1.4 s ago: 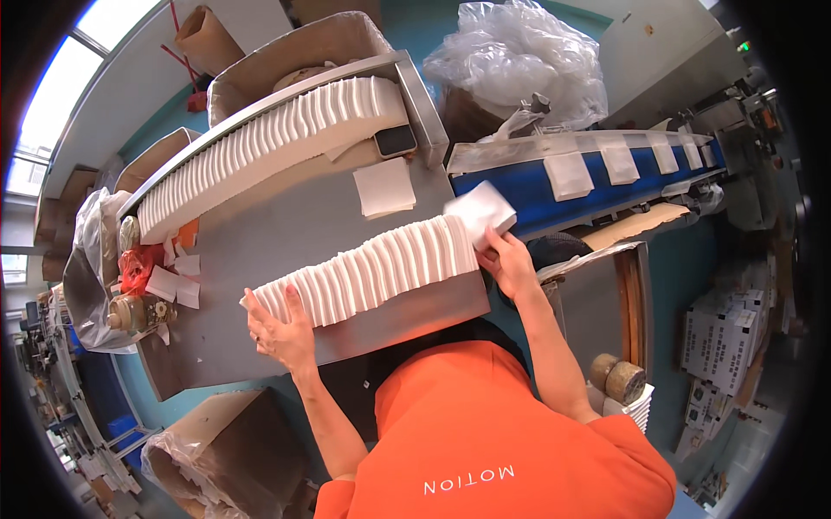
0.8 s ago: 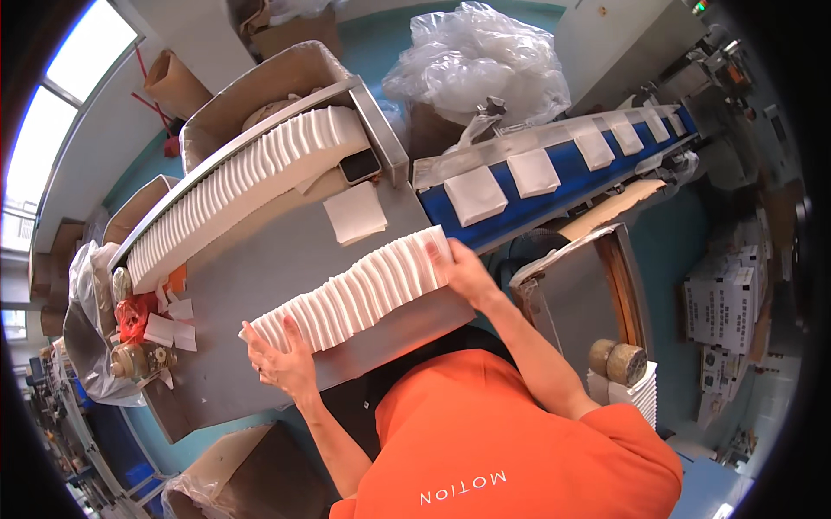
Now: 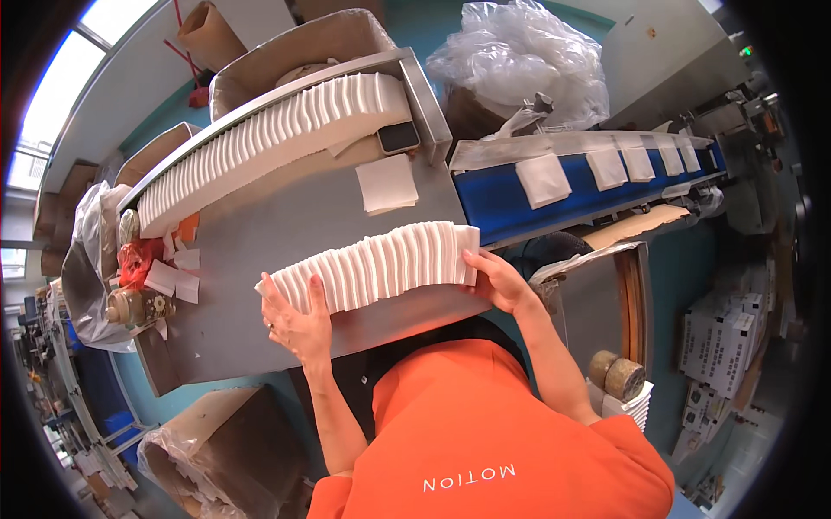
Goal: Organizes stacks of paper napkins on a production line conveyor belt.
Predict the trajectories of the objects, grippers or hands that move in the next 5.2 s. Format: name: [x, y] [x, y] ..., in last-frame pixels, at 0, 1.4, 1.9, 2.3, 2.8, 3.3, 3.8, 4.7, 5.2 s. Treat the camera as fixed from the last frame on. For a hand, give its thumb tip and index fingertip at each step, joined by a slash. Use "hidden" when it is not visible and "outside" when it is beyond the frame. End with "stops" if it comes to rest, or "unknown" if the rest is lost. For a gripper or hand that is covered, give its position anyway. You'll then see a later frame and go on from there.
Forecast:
row of folded white napkins: [373, 267] [375, 267] [379, 265] [375, 263] [386, 256] stops
small white napkin stack: hidden hidden hidden [468, 229] [549, 182] [549, 182] [549, 182] hidden hidden
small white napkin stack: hidden hidden hidden hidden hidden [477, 217] [555, 177] [555, 177] hidden
small white napkin stack: hidden hidden hidden hidden hidden hidden [466, 230] [577, 170] hidden
left hand: [314, 280]/[262, 276] [340, 279]/[281, 267] [351, 279]/[291, 264] [350, 278]/[288, 263] [355, 274]/[294, 261] [360, 273]/[299, 257] [364, 276]/[303, 254] unknown
right hand: [465, 251]/[452, 251] [446, 234]/[443, 238] [450, 234]/[448, 236] [475, 235]/[468, 233] [457, 246]/[446, 248] [471, 231]/[464, 229] [461, 248]/[454, 242] [440, 230]/[426, 234] [459, 241]/[454, 235]

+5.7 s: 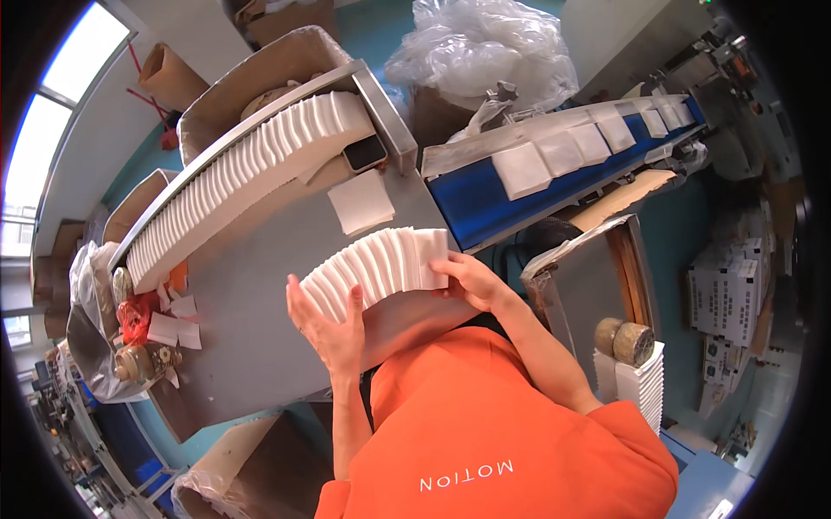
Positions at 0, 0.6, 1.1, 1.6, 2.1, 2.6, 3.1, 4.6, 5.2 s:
row of folded white napkins: [373, 265] [375, 266] [377, 267] [386, 264] [387, 265] [391, 260] [394, 261] [403, 260] [411, 257]
small white napkin stack: hidden [446, 231] [509, 171] [509, 171] [509, 171] hidden hidden hidden hidden
right hand: [435, 252]/[425, 253] [443, 244]/[435, 242] [438, 254]/[429, 251] [431, 255]/[420, 254] [420, 255]/[411, 252] [416, 254]/[410, 256] [426, 257]/[418, 259] [433, 264]/[422, 265] [425, 243]/[424, 246]

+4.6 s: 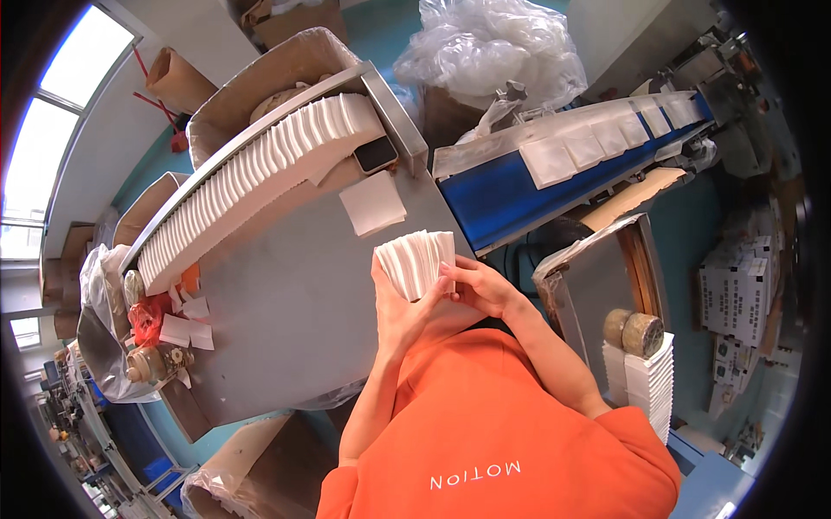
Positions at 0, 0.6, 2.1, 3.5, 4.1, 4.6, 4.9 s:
row of folded white napkins: [414, 261] [423, 258] [428, 251] hidden hidden hidden hidden
left hand: [436, 278]/[377, 250] [435, 275]/[393, 248] [435, 287]/[411, 249] [622, 308]/[628, 285] [649, 357]/[665, 328] [649, 370]/[665, 329] [646, 359]/[665, 324]
right hand: [444, 265]/[434, 266] [436, 244]/[435, 247] [439, 242]/[432, 241] [664, 363]/[667, 365] [657, 353]/[660, 356] [657, 358]/[659, 359] [656, 360]/[659, 363]

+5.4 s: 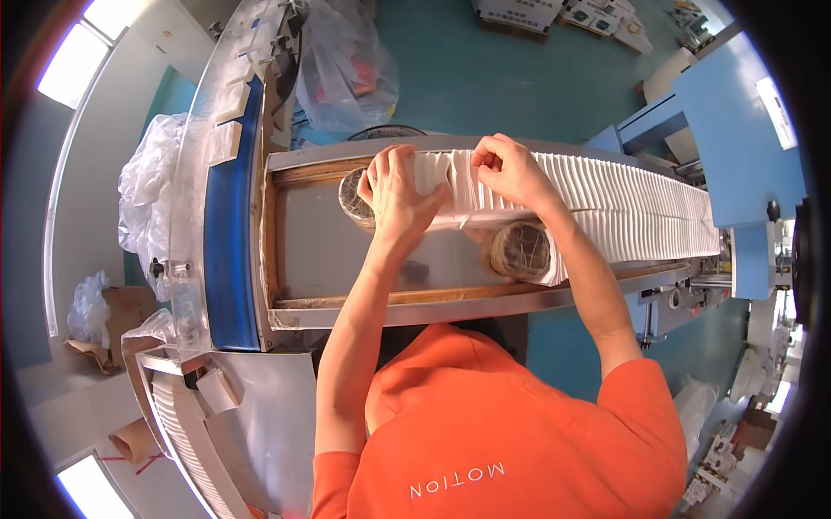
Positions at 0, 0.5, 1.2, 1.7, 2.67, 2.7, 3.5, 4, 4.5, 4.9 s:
uneven stack of white napkins: [457, 182] [452, 187] [441, 145] [257, 347] [247, 433] [240, 429] [240, 409] [239, 404] [240, 395] [241, 403]
left hand: [440, 189]/[409, 148] [434, 191]/[401, 150] [377, 193]/[365, 173] [251, 379]/[247, 372] [248, 451]/[250, 442] [250, 452]/[251, 443] [247, 443]/[246, 436] [248, 437]/[246, 431] [249, 433]/[245, 425] [254, 438]/[249, 436]
right hand: [476, 168]/[479, 164] [456, 177]/[470, 172] [473, 145]/[453, 143] [251, 304]/[246, 311] [223, 407]/[230, 414] [219, 404]/[228, 414] [233, 391]/[237, 409] [233, 388]/[239, 404] [242, 373]/[246, 390] [234, 376]/[235, 394]

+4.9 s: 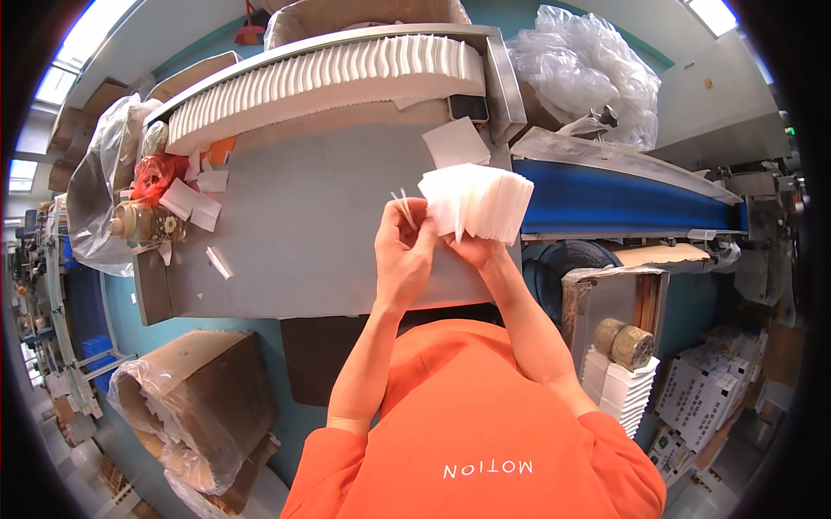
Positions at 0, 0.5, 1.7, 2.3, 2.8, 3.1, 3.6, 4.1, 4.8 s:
uneven stack of white napkins: [476, 204] [441, 206] [389, 190] [490, 197] [477, 202] [425, 194] [477, 188] [477, 188] hidden
unfolded white napkin: hidden [258, 207] [258, 207] [258, 207] [258, 207] [258, 207] [224, 196] [196, 181] outside
loose white napkin scraps: [190, 205] [190, 205] [190, 205] [190, 205] [190, 205] [190, 205] [190, 205] [187, 181] outside
left hand: [432, 218]/[428, 205] [370, 197]/[342, 168] [420, 241]/[425, 221] [447, 234]/[433, 186] [443, 236]/[432, 204] [331, 232]/[274, 230] [236, 198]/[183, 210] [217, 177]/[202, 177] [238, 514]/[220, 504]
right hand: [490, 185]/[462, 177] [436, 197]/[441, 214] [485, 153]/[485, 148] [460, 242]/[463, 213] [447, 240]/[459, 200] [513, 228]/[507, 214] [608, 189]/[626, 182] [559, 226]/[568, 214] [438, 323]/[438, 316]

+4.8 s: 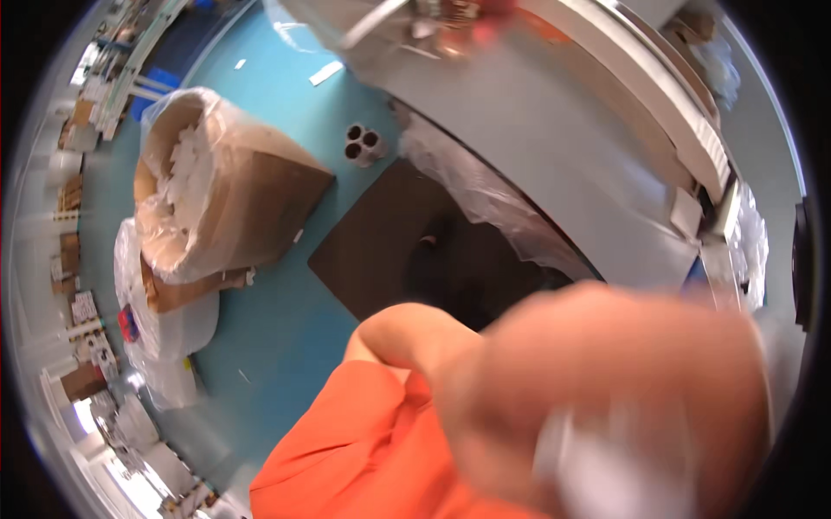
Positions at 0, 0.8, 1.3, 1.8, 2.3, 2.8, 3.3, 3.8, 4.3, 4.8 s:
long row of folded white napkins: [607, 484] [607, 484] [607, 484] [607, 484] [607, 484] [606, 474] [644, 452] [686, 335] [640, 241] [630, 235]
unfolded white napkin: [610, 467] [201, 158] hidden hidden hidden hidden hidden hidden hidden hidden
loose white napkin scraps: [610, 467] [209, 160] hidden hidden hidden hidden hidden hidden hidden hidden
left hand: [646, 356]/[680, 317] [204, 161]/[205, 149] [391, 85]/[394, 71] [568, 474]/[599, 478] [672, 424]/[680, 419] [659, 432]/[650, 428] [668, 437]/[675, 423] [681, 280]/[678, 241] [607, 194]/[569, 133] [563, 132]/[547, 128]
right hand: [591, 312]/[591, 307] [440, 228]/[443, 225] [483, 351]/[484, 350] outside outside outside [615, 478]/[600, 476] [675, 390]/[682, 394] [676, 294]/[661, 288] [675, 290]/[662, 282]

